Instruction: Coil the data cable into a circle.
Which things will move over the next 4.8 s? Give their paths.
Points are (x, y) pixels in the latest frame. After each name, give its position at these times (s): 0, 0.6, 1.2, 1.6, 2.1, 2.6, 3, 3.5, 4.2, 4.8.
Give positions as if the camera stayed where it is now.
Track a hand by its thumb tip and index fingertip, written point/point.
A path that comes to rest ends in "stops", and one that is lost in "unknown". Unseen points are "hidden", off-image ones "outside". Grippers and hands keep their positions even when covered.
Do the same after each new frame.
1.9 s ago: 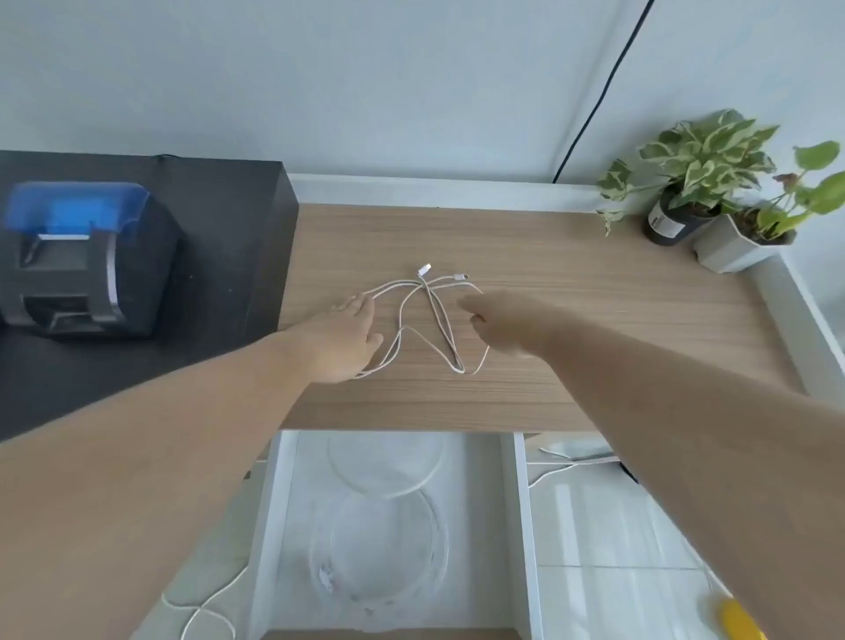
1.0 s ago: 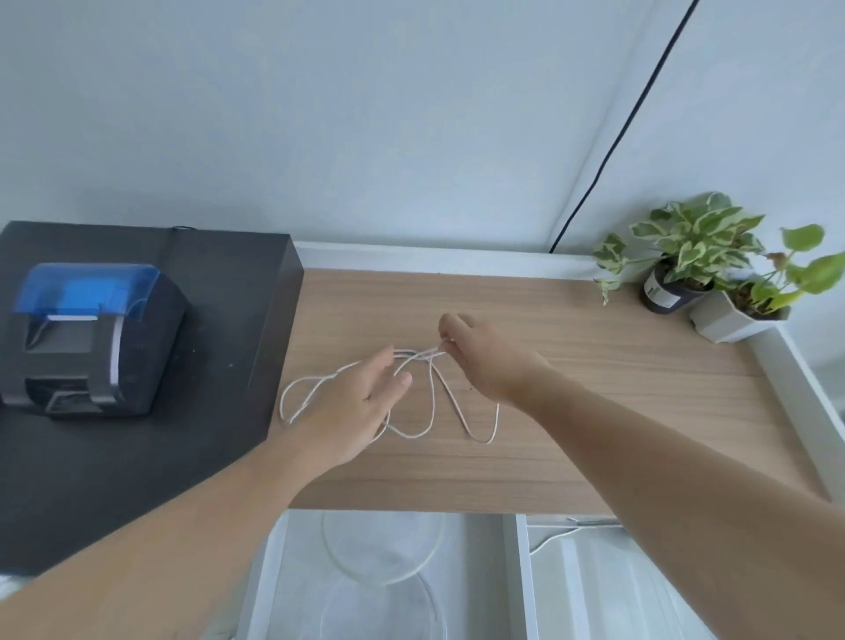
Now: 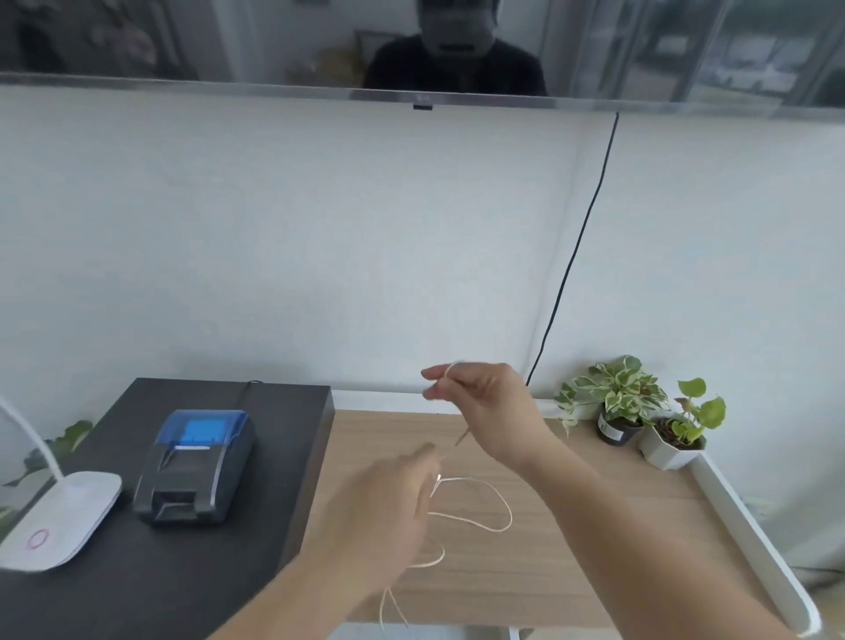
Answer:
white data cable: (446, 468) (469, 384) (469, 346) (440, 423) (481, 307) (458, 392) (504, 327) (484, 337) (544, 305) (544, 363)
left hand: (426, 470)/(429, 483) (449, 451)/(435, 486) (457, 437)/(440, 473) (415, 379)/(405, 411) (462, 438)/(459, 463) (354, 397)/(417, 384) (443, 396)/(472, 416) (497, 407)/(458, 466) (524, 448)/(476, 491) (468, 429)/(462, 461)
right hand: (446, 383)/(433, 404) (466, 311)/(445, 324) (465, 319)/(445, 339) (456, 401)/(409, 426) (483, 286)/(456, 301) (472, 398)/(465, 432) (535, 302)/(509, 307) (495, 339)/(467, 350) (527, 309)/(497, 296) (562, 355)/(515, 365)

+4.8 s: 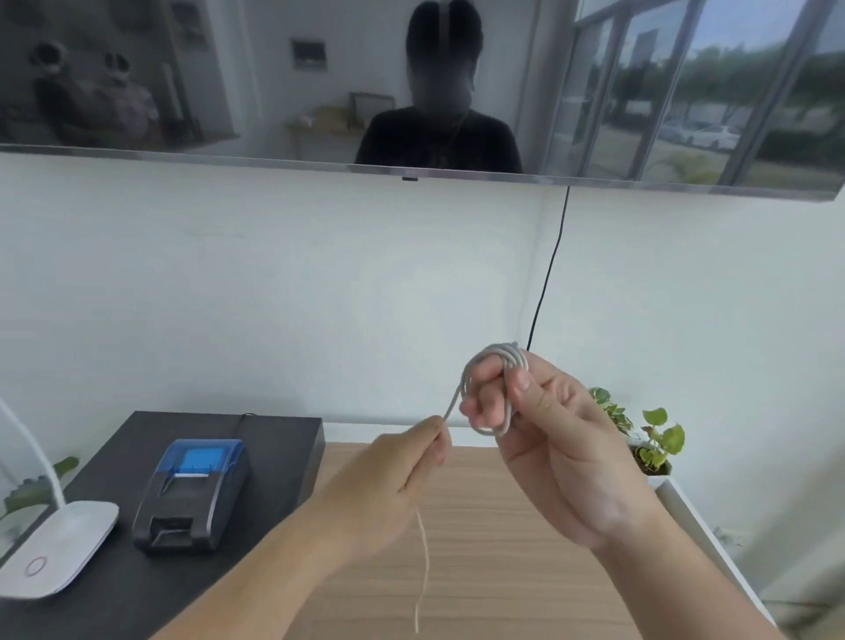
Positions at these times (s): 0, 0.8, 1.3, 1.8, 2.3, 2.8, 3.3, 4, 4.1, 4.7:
white data cable: (492, 376) (470, 444) (501, 400) (503, 399) (495, 441) (486, 470) (484, 478) (511, 486) (501, 549) (574, 454)
left hand: (445, 437)/(441, 465) (429, 428)/(448, 461) (467, 444)/(491, 461) (504, 463)/(478, 526) (464, 481)/(419, 532) (473, 437)/(458, 492) (483, 429)/(455, 484) (533, 539)/(496, 588) (495, 485)/(465, 526) (527, 580)/(505, 630)
right hand: (506, 371)/(473, 378) (474, 436)/(473, 468) (531, 370)/(492, 362) (496, 372)/(489, 375) (475, 450)/(484, 471) (497, 444)/(451, 472) (487, 460)/(472, 506) (505, 479)/(491, 511) (512, 515)/(480, 555) (603, 422)/(554, 437)

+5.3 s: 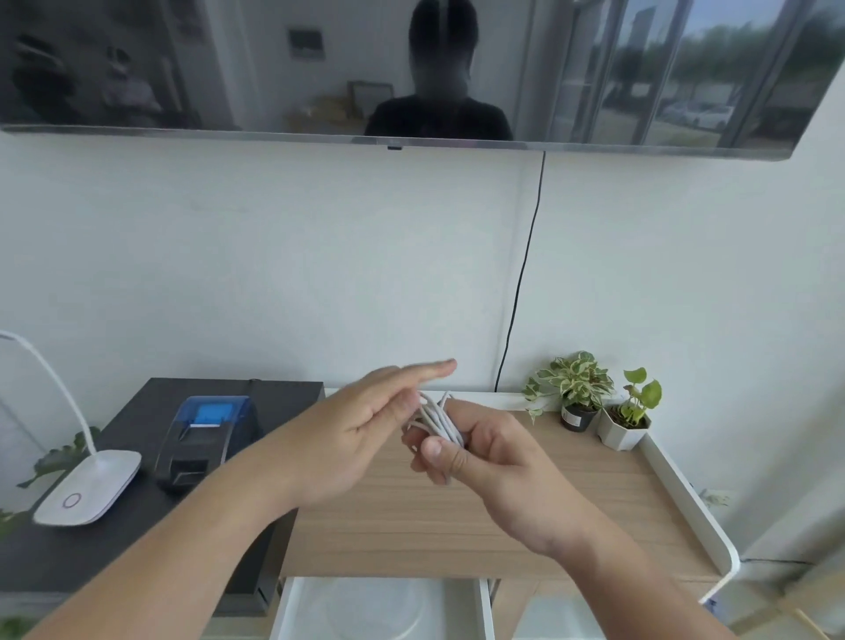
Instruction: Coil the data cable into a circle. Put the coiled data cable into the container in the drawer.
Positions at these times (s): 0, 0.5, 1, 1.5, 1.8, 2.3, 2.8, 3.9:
white data cable: (437, 422) (417, 395) (402, 446) (378, 622) outside outside outside outside
round translucent plastic lid: (374, 607) (374, 607) (374, 607) (374, 607) (374, 607) (374, 607) (374, 607) outside
left hand: (416, 391)/(460, 369) (407, 360)/(411, 407) (393, 429)/(397, 434) (369, 631)/outside outside outside (318, 599)/(314, 617) outside
right hand: (427, 435)/(413, 445) (420, 381)/(403, 398) (407, 454)/(408, 457) (391, 626)/(399, 615) outside outside (432, 604)/(436, 628) outside

